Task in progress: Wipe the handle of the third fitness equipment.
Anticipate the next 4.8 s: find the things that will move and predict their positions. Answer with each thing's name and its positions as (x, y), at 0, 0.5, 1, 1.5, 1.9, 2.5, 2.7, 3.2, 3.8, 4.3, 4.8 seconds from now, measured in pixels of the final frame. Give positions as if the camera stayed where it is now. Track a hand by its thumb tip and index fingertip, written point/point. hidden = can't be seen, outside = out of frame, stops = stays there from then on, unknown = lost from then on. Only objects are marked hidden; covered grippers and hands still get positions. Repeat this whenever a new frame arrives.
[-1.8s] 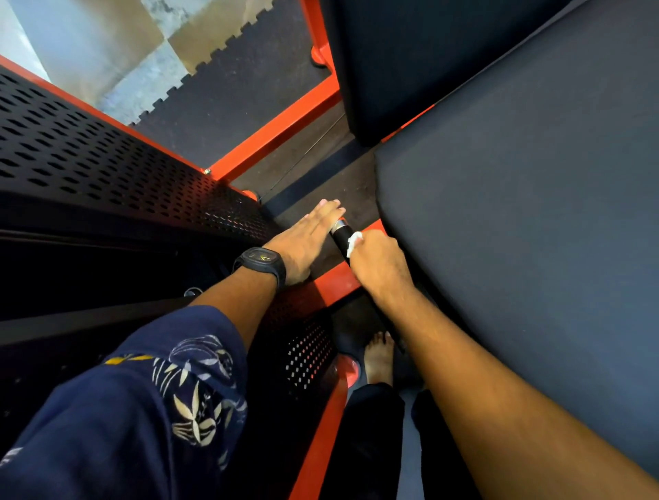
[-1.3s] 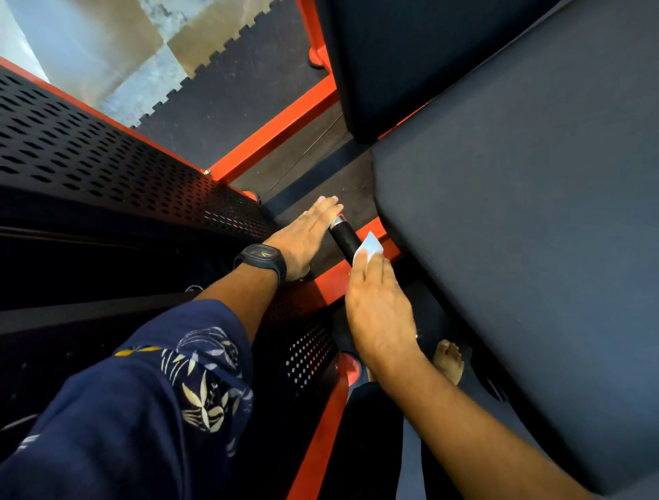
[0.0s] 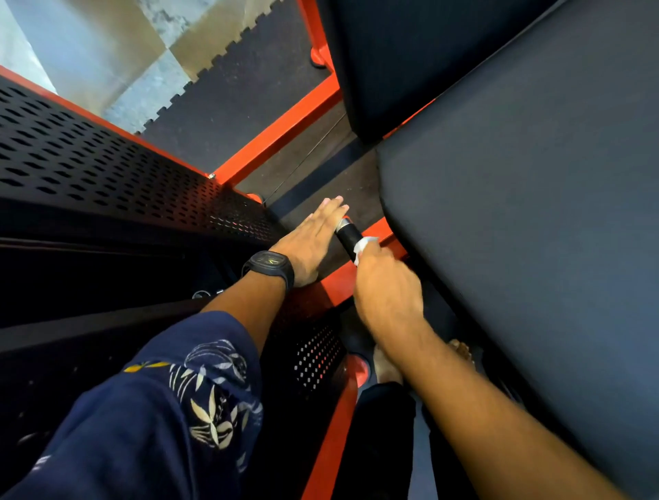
white wet wipe: (364, 246) (361, 234) (374, 256) (372, 260) (376, 271) (362, 259) (359, 250) (361, 243) (391, 274) (387, 279) (392, 290)
left hand: (307, 264)/(340, 202) (329, 271)/(338, 202) (321, 266)/(338, 203) (323, 270)/(338, 206) (320, 266)/(338, 204) (322, 263)/(338, 207) (323, 262)/(338, 206) (314, 266)/(336, 208) (315, 264)/(340, 206) (319, 271)/(337, 208) (319, 271)/(337, 206)
right hand: (370, 260)/(374, 243) (359, 270)/(365, 231) (381, 255)/(382, 262) (379, 266)/(381, 261) (391, 322)/(385, 280) (352, 306)/(351, 269) (339, 301)/(335, 261) (372, 267)/(372, 244) (401, 285)/(401, 289) (401, 325)/(398, 281) (409, 307)/(406, 282)

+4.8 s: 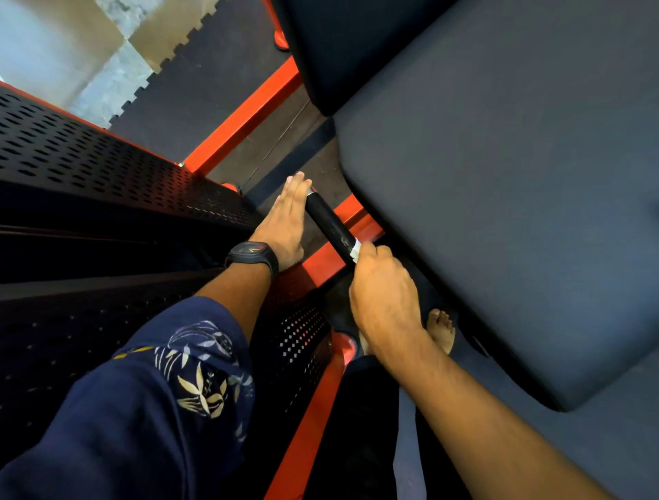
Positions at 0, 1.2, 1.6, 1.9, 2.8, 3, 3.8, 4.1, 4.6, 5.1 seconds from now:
white wet wipe: (356, 250) (345, 241) (337, 220) (321, 204) (358, 251) (358, 244) (336, 246) (348, 249) (362, 248) (377, 265)
left hand: (291, 244)/(301, 178) (290, 243)/(303, 179) (295, 244)/(304, 179) (294, 245)/(303, 180) (289, 244)/(304, 179) (291, 245)/(304, 179) (292, 245)/(303, 178) (291, 247)/(303, 179) (293, 248)/(301, 176) (326, 245)/(340, 203)
right hand: (373, 264)/(370, 242) (358, 288)/(352, 264) (335, 250)/(333, 213) (333, 207)/(327, 205) (372, 261)/(367, 249) (360, 282)/(358, 248) (365, 297)/(352, 258) (359, 290)/(349, 262) (369, 265)/(368, 248) (385, 280)/(394, 283)

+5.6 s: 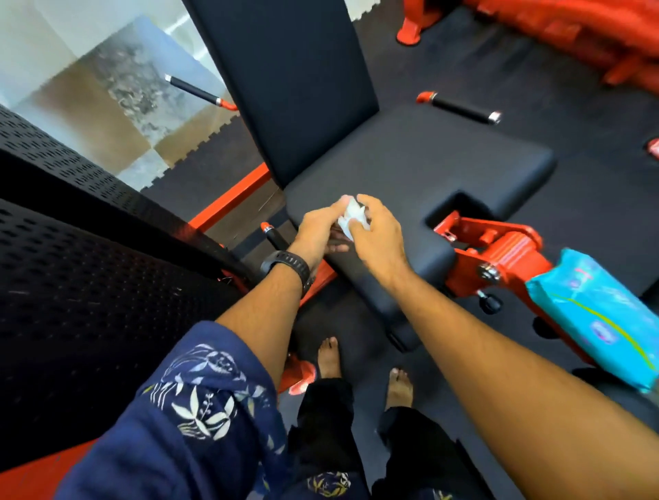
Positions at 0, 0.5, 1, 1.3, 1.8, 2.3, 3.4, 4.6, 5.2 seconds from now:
white wet wipe: (352, 216) (527, 211) outside hidden outside outside (489, 103) (466, 104) (471, 102)
left hand: (350, 203)/(358, 219) (500, 195)/(505, 196) outside unknown
right hand: (355, 221)/(356, 201) (522, 204)/(531, 201) outside unknown

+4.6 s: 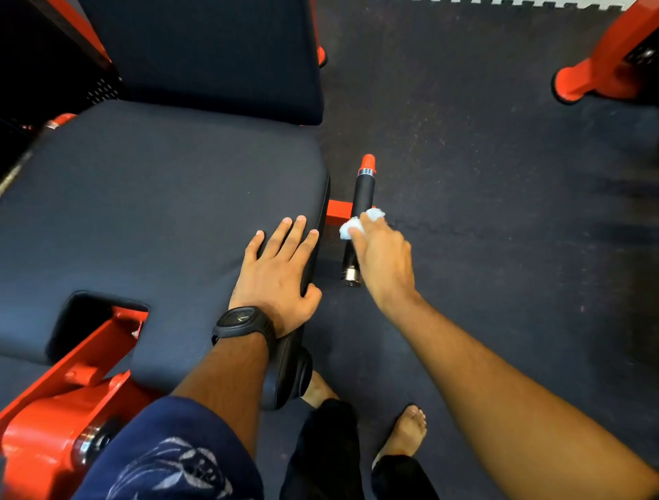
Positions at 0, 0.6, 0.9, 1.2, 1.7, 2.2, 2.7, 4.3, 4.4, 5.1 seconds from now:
white wet wipe: (359, 223) (365, 228) (359, 237) (355, 231) (352, 199) (362, 216) (366, 234) hidden (354, 198) (365, 182)
right hand: (360, 232)/(358, 233) (369, 229)/(367, 222) (361, 240)/(354, 242) (350, 251)/(348, 246) (361, 218)/(353, 199) (357, 211)/(359, 229) (368, 238)/(368, 256) unknown

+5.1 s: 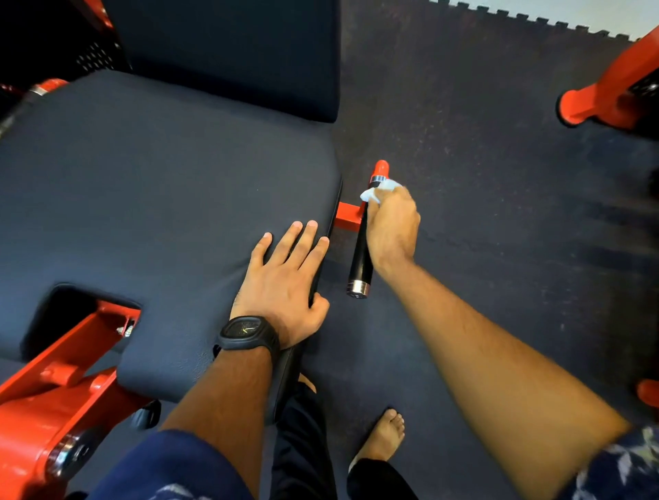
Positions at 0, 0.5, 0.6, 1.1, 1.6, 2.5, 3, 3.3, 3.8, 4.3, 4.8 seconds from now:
white wet wipe: (379, 191) (368, 188) (380, 179) (385, 210) (380, 250) (349, 230) (360, 196) (357, 194) (372, 193) (386, 207) (385, 214)
right hand: (376, 202)/(369, 200) (375, 205)/(368, 198) (382, 191)/(375, 187) (381, 220)/(384, 236) (373, 243)/(383, 276) (354, 239)/(366, 242) (388, 210)/(369, 214) (387, 206)/(365, 206) (380, 219)/(365, 196) (385, 216)/(369, 206) (384, 218)/(377, 239)

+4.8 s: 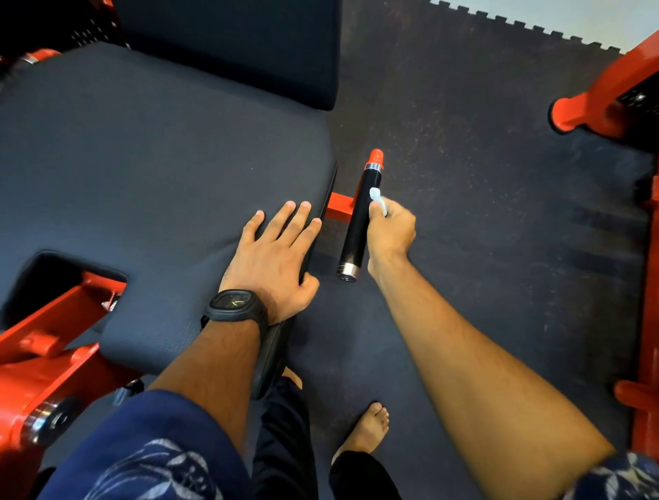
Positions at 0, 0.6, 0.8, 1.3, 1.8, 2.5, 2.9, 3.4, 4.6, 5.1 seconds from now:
white wet wipe: (378, 200) (369, 241) (346, 242) (342, 228) (337, 229) (355, 179) (367, 179) (375, 196) (348, 222) outside
left hand: (306, 271)/(310, 217) (307, 271)/(311, 216) (307, 271)/(312, 216) (306, 271)/(310, 216) (306, 272)/(310, 218) (306, 271)/(312, 217) (307, 271)/(312, 216) (306, 271)/(310, 218) (358, 255)/(361, 230) (640, 9)/(633, 22)
right hand: (377, 205)/(369, 224) (363, 244)/(351, 247) (344, 260)/(336, 249) (348, 236)/(343, 242) (342, 233)/(350, 241) (363, 204)/(364, 202) (386, 201)/(361, 194) (376, 195)/(369, 209) (376, 216)/(343, 223) outside

